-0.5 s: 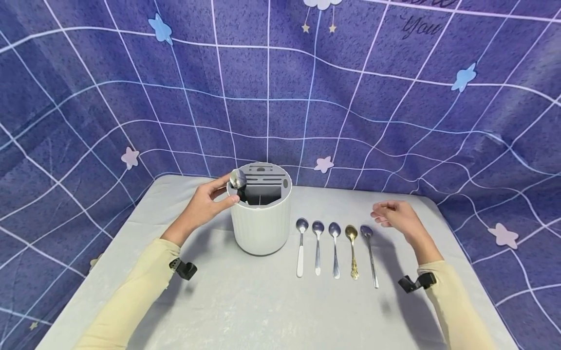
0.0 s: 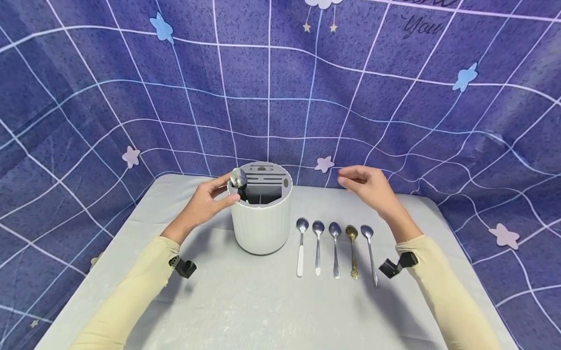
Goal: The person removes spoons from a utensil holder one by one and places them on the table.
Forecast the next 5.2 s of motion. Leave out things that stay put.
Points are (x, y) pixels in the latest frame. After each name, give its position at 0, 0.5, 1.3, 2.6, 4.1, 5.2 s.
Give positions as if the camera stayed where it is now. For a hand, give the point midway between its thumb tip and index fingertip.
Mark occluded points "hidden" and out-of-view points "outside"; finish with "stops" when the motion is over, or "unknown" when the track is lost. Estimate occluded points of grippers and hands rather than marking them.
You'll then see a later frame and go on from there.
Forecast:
spoon with pale yellow handle: (244, 192) (244, 192) (244, 192) (247, 193) (251, 179) (251, 157)
right hand: (332, 177) (275, 167) (236, 172) (240, 182) (246, 159) (246, 130)

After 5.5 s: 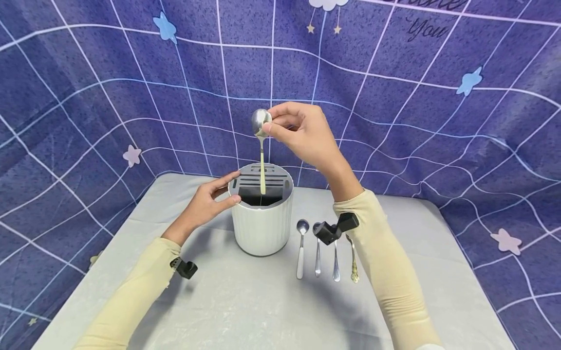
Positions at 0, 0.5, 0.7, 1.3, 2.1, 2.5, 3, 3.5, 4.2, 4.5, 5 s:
spoon with pale yellow handle: (262, 154) (280, 154) (292, 156) (322, 168) (358, 184) (368, 196) (380, 215) (384, 232) (390, 248) (390, 252) (390, 256)
right hand: (258, 124) (277, 123) (292, 126) (324, 138) (361, 155) (371, 166) (379, 184) (379, 202) (380, 219) (381, 224) (381, 230)

